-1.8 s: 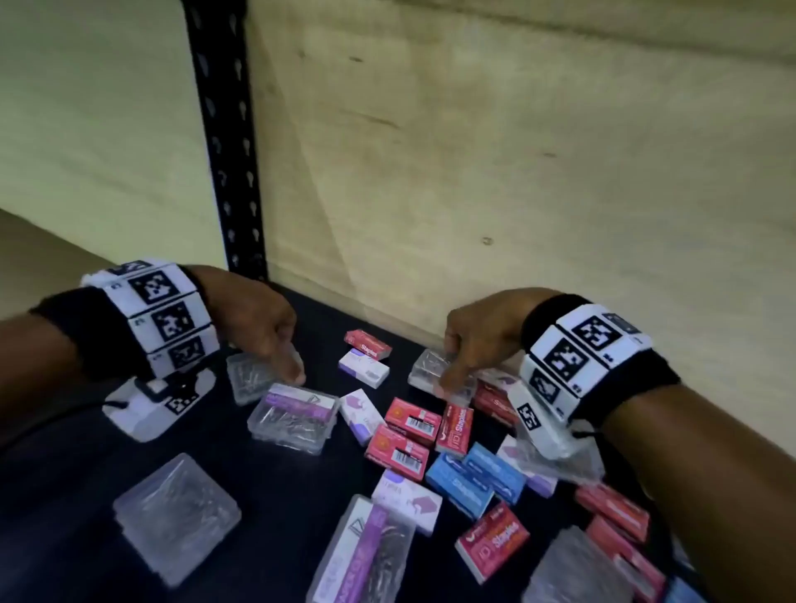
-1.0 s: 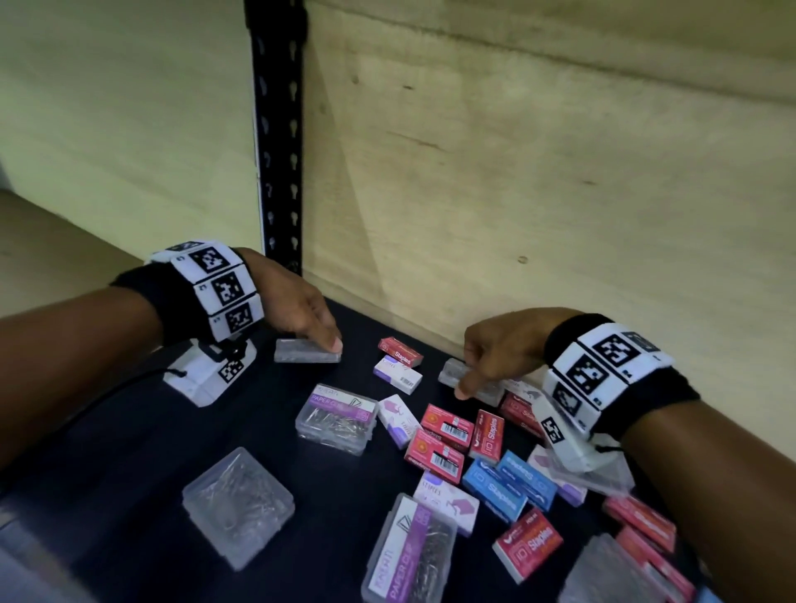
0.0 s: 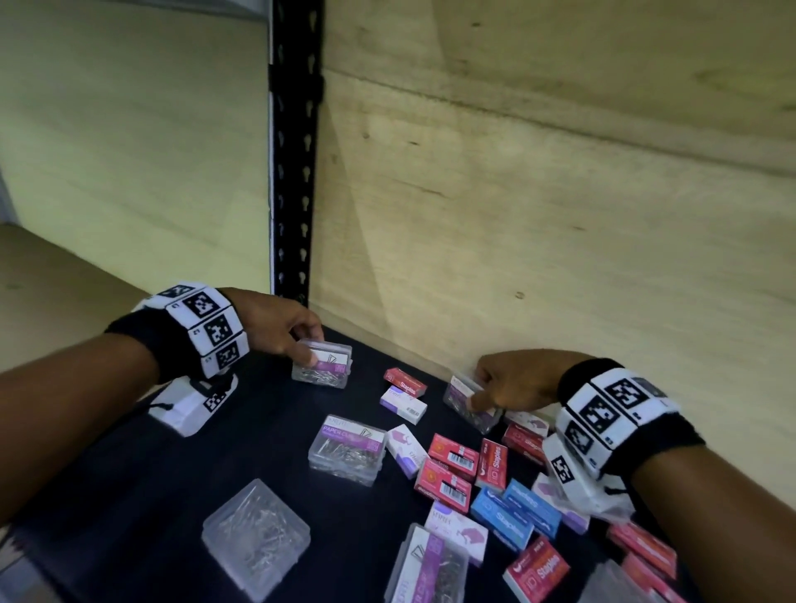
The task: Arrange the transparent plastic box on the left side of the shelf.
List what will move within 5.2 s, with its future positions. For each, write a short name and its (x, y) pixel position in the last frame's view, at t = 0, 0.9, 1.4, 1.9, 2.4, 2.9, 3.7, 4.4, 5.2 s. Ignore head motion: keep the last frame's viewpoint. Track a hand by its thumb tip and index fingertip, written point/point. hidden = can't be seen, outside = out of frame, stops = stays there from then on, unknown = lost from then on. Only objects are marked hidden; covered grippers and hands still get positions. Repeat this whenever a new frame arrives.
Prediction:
clear paper clip box with purple label: (322, 363) (312, 322) stops
clear paper clip box with purple label: (471, 403) (366, 349) (368, 348) (368, 339) stops
clear paper clip box with purple label: (255, 537) (255, 537) (255, 537) (255, 537) (270, 528) (264, 467) (268, 445) (290, 339) (290, 339)
clear paper clip box with purple label: (347, 449) (347, 449) (347, 449) (347, 449) (349, 452) (363, 462) (366, 478) (346, 359) (349, 355)
left hand: (316, 362)/(320, 350) (302, 311)/(319, 299) (300, 316)/(313, 290) (273, 430)/(287, 415) (214, 584)/(281, 514) (254, 458)/(260, 472) (254, 451)/(274, 425) (275, 331)/(292, 317) (284, 330)/(299, 304)
right hand: (467, 404)/(489, 402) (361, 343)/(378, 332) (367, 341)/(375, 314) (349, 414)/(357, 391) (346, 463)/(382, 442) (359, 477)/(388, 447) (361, 496)/(364, 462) (345, 359)/(355, 341) (391, 360)/(394, 330)

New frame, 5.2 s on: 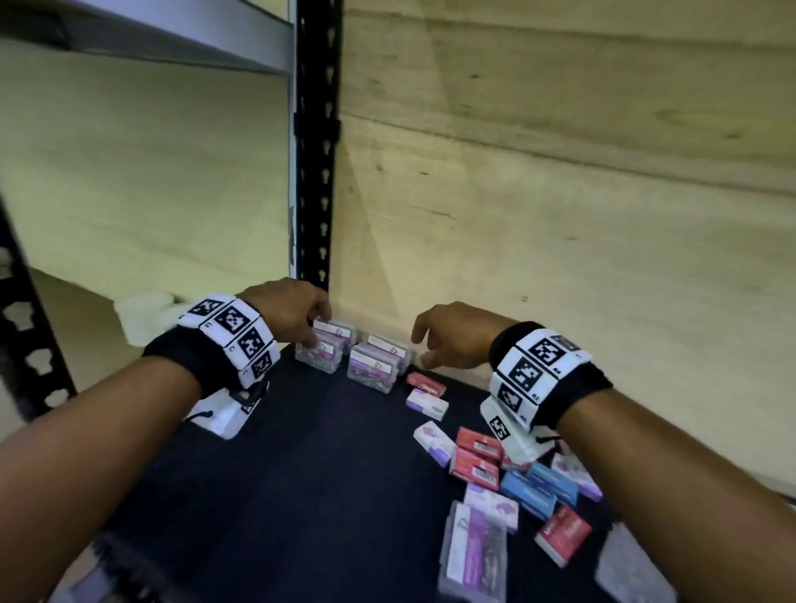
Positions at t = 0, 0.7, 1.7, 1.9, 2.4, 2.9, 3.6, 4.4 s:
clear paper clip box with purple label: (474, 552) (474, 552) (443, 540) (440, 536) (368, 489) (272, 391) (296, 369) (305, 376)
clear paper clip box with purple label: outside outside (536, 588) (541, 577) (525, 569) (373, 448) (359, 388) (361, 387)
left hand: (316, 344)/(326, 319) (494, 549)/(436, 513) (449, 592)/(458, 499) (444, 579)/(457, 493) (369, 504)/(394, 464) (260, 388)/(287, 367) (284, 367)/(312, 353) (345, 365)/(365, 342)
right hand: (417, 363)/(414, 336) (587, 597)/(572, 560) outside (577, 593)/outside (541, 602)/(562, 594) (373, 453)/(402, 452) (359, 386)/(386, 387) (450, 389)/(476, 379)

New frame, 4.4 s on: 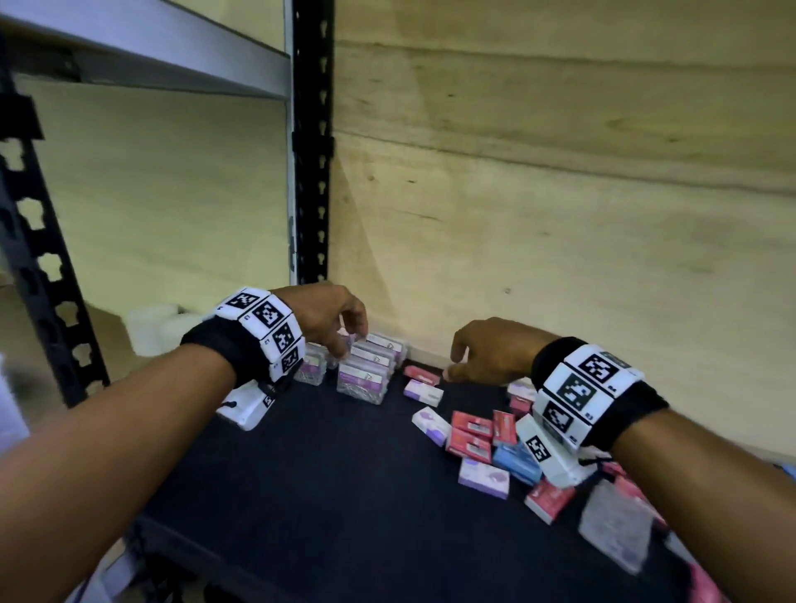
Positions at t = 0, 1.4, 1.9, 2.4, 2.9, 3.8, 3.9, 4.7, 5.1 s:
clear paper clip box with purple label: (616, 525) (604, 522) (612, 524) (603, 507) (603, 505) (298, 418) (300, 417) (302, 417) (294, 409)
clear paper clip box with purple label: hidden (655, 438) (678, 448) (672, 450) (688, 460) (398, 417) (393, 419) (395, 424) (382, 419)
left hand: (346, 357)/(364, 336) (675, 574)/(605, 493) (625, 533)/(625, 521) (618, 488)/(620, 500) (610, 527)/(619, 494) (300, 416)/(327, 398) (303, 417)/(329, 401) (294, 413)/(323, 392) (280, 398)/(302, 384)
right hand: (443, 373)/(466, 365) (633, 460)/(655, 406) (651, 429)/(675, 439) (679, 432)/(676, 435) (695, 451)/(683, 450) (406, 412)/(400, 405) (398, 415)/(393, 408) (417, 419)/(409, 403) (404, 415)/(394, 402)

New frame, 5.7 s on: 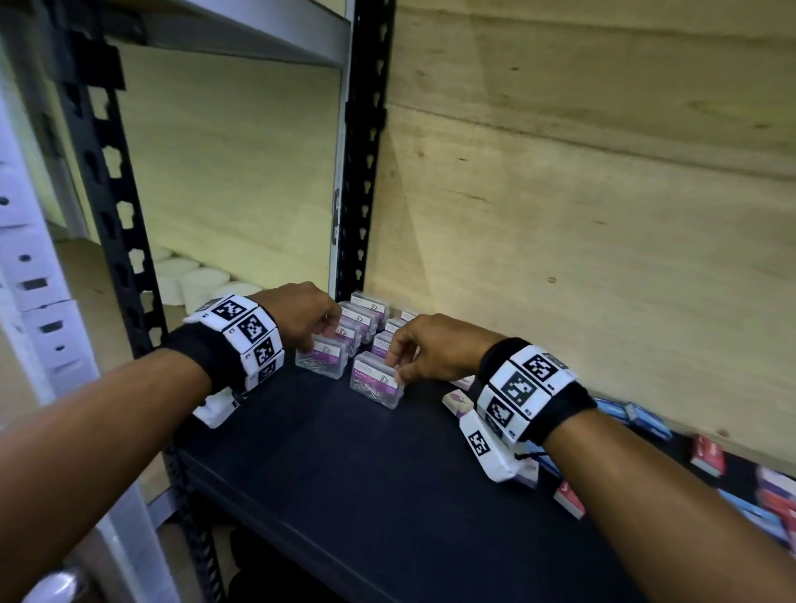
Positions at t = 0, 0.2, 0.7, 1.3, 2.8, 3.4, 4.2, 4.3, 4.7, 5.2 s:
clear paper clip box with purple label: (731, 483) (731, 483) (731, 483) (731, 483) (675, 445) (660, 433) (388, 407) (356, 408) (312, 407) (308, 405)
clear paper clip box with purple label: hidden hidden hidden hidden outside outside (491, 430) (456, 431) (401, 429) (399, 434)
left hand: (307, 348)/(327, 336) (307, 346)/(326, 334) (358, 346)/(374, 334) (636, 452)/(639, 435) (621, 411)/(626, 409) (601, 413)/(620, 401) (368, 398)/(397, 378) (342, 401)/(370, 381) (302, 400)/(332, 383) (304, 397)/(338, 373)
right hand: (397, 378)/(389, 367) (391, 375)/(384, 366) (453, 380)/(445, 362) (790, 467)/(769, 443) outside outside (492, 414)/(465, 386) (455, 416)/(430, 387) (398, 416)/(382, 388) (403, 424)/(390, 390)

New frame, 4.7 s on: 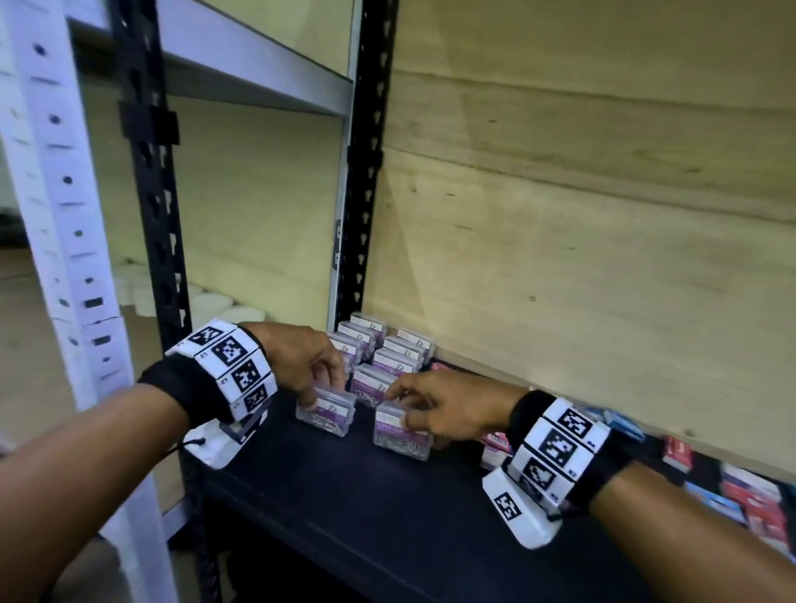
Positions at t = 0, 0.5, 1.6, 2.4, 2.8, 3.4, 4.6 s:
clear paper clip box with purple label: (326, 409) (322, 408) (303, 394) (297, 382) (294, 376) stops
clear paper clip box with purple label: (403, 430) (402, 435) (363, 412) (387, 426) stops
left hand: (312, 408)/(338, 393) (314, 405)/(344, 384) (290, 385)/(311, 376) (409, 393)/(427, 378) (547, 431)/(552, 416) (753, 511)/(747, 492) outside
right hand: (400, 420)/(384, 396) (405, 425)/(392, 397) (381, 417)/(369, 399) (487, 430)/(476, 406) (653, 470)/(636, 438) outside outside

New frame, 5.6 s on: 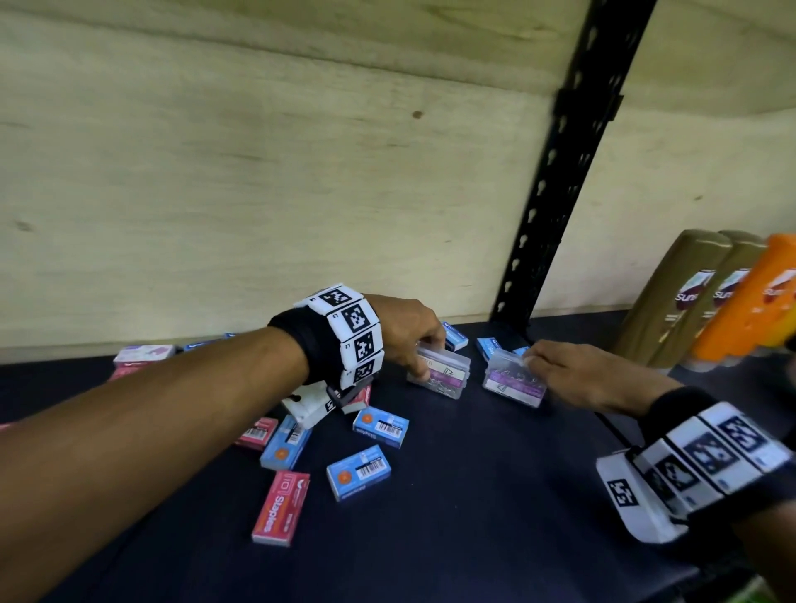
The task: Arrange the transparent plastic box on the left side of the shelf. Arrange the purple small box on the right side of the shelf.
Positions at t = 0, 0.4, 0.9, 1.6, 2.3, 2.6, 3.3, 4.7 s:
clear paper clip box with purple label: (439, 370) (396, 351) outside outside outside outside hidden outside
clear paper clip box with purple label: (515, 378) (481, 359) (172, 410) outside outside outside outside outside
left hand: (427, 376)/(434, 360) (388, 355)/(391, 334) outside/(24, 404) outside outside outside outside outside
right hand: (523, 358)/(524, 370) (488, 371)/(485, 349) (146, 431)/(154, 395) outside outside outside outside (40, 486)/(39, 451)

